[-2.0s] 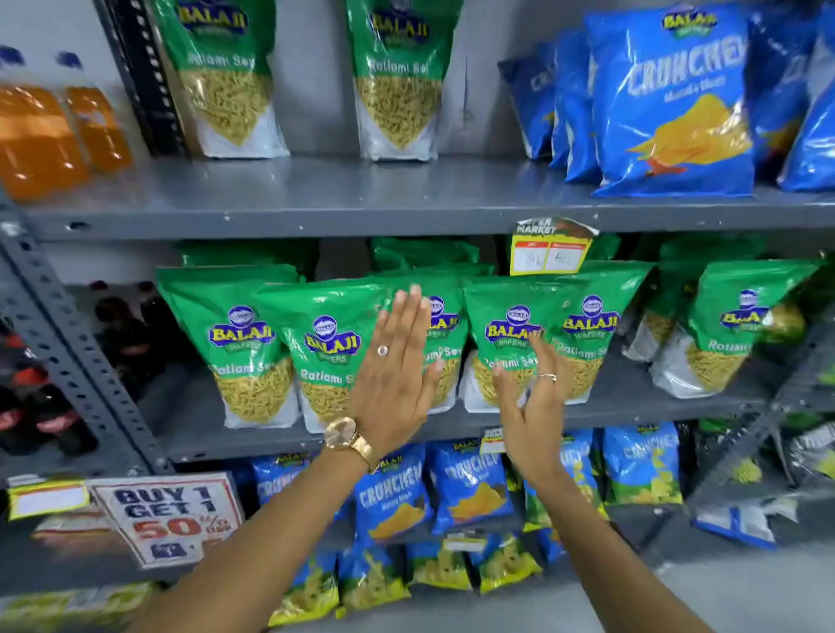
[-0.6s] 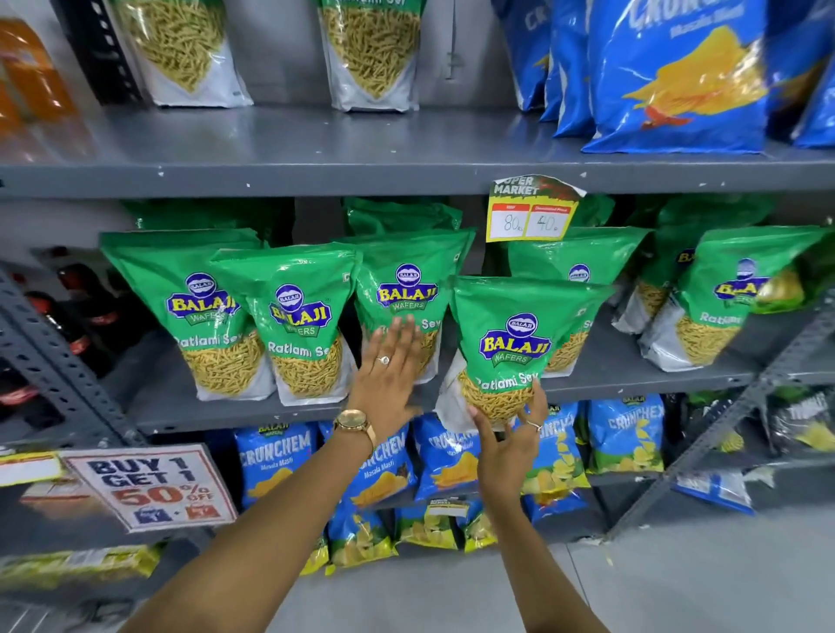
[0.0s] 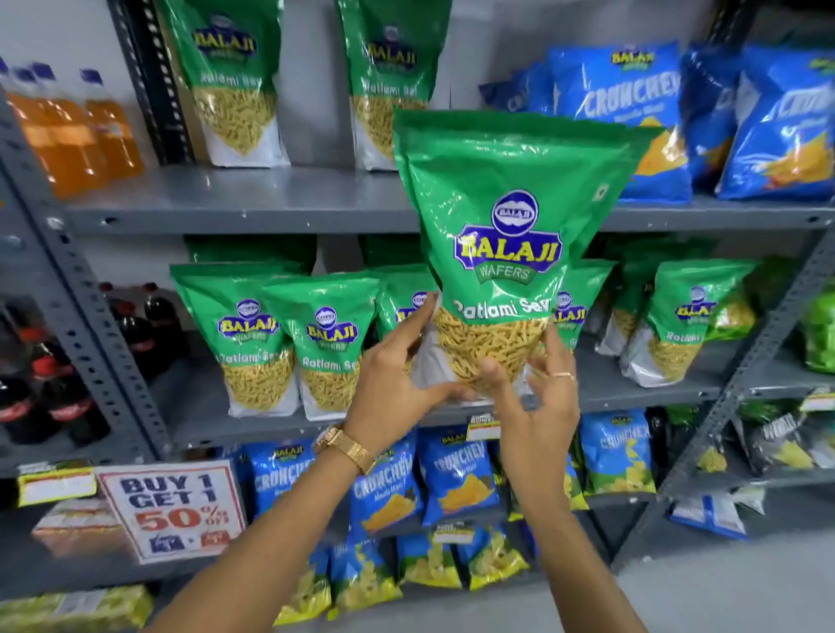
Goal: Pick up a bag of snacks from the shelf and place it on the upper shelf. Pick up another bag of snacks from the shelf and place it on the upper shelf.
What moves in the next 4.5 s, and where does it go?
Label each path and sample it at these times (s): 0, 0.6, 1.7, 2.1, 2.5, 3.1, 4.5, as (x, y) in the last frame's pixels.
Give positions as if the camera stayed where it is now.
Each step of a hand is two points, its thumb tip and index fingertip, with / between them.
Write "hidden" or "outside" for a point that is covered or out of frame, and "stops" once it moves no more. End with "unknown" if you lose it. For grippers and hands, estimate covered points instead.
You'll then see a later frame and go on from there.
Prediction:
green Balaji Ratlami Sev bag: (506, 255) (422, 48) (407, 69) (399, 85) stops
green Balaji Ratlami Sev bag: (329, 346) (329, 346) (329, 346) (329, 346) (329, 346) (329, 351) (191, 56)
left hand: (482, 394)/(437, 287) (410, 172)/(373, 98) (391, 170)/(360, 106) (374, 170)/(356, 126) (318, 365)/(299, 352) (331, 399)/(296, 366) (183, 100)/(179, 97)
right hand: (491, 361)/(556, 312) (424, 120)/(453, 94) (410, 137)/(430, 106) (445, 179)/(452, 161) (372, 364)/(369, 350) (348, 384)/(357, 362) (203, 87)/(229, 95)

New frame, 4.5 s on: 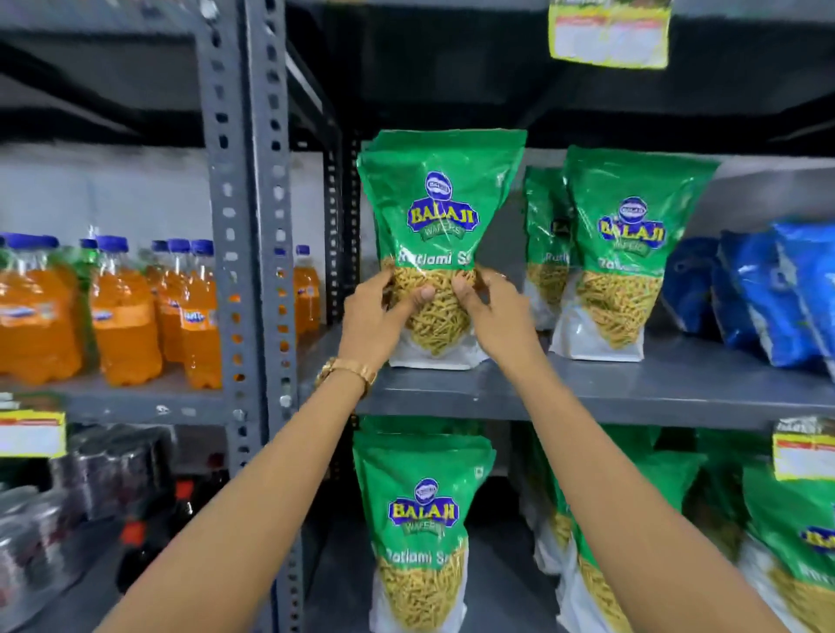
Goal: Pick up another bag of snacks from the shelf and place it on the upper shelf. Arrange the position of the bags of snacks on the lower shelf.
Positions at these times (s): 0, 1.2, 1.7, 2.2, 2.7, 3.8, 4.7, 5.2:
green Balaji Ratlami Sev bag: (437, 248) (415, 247) (413, 326) stops
green Balaji Ratlami Sev bag: (421, 532) (421, 532) (421, 532) (423, 524) (424, 530) (380, 539) stops
green Balaji Ratlami Sev bag: (633, 529) (633, 529) (633, 529) (633, 529) (633, 529) (603, 531) (611, 534) (611, 534)
left hand: (434, 288)/(420, 283) (409, 307)/(369, 279) (419, 496)/(373, 433) (399, 523)/(380, 505) (397, 524)/(406, 518) (544, 531)/(569, 527) outside/(630, 602) (784, 579)/(735, 556)
right hand: (454, 276)/(460, 279) (427, 326)/(449, 278) (517, 468)/(528, 439) (447, 529)/(469, 509) (442, 536)/(436, 528) (647, 527)/(606, 532) outside/(774, 610) outside

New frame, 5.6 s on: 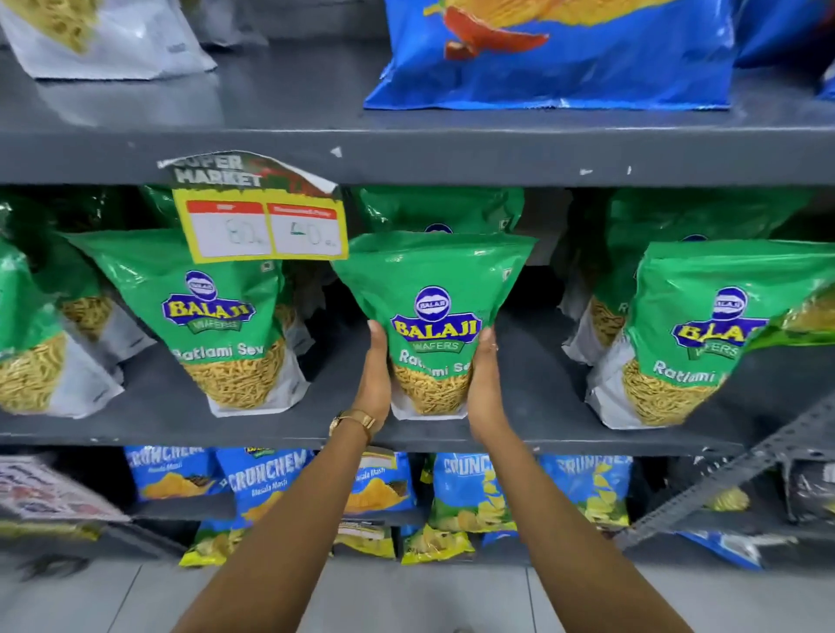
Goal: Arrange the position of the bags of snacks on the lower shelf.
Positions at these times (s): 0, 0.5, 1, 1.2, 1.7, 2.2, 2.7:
green Balaji Ratlami Sev bag: (705, 337) (705, 337) (705, 337) (705, 337) (686, 336) (696, 334) (700, 337)
left hand: (383, 315)/(418, 311) (385, 314)/(416, 312) (448, 424)/(407, 382) (572, 441)/(538, 389) (634, 312)/(627, 299) (647, 316)/(658, 311) (632, 318)/(630, 313)
right hand: (473, 321)/(469, 309) (482, 329)/(464, 319) (621, 422)/(592, 387) (741, 427)/(708, 396) (763, 312)/(700, 309) (751, 320)/(691, 320) (773, 337)/(737, 322)

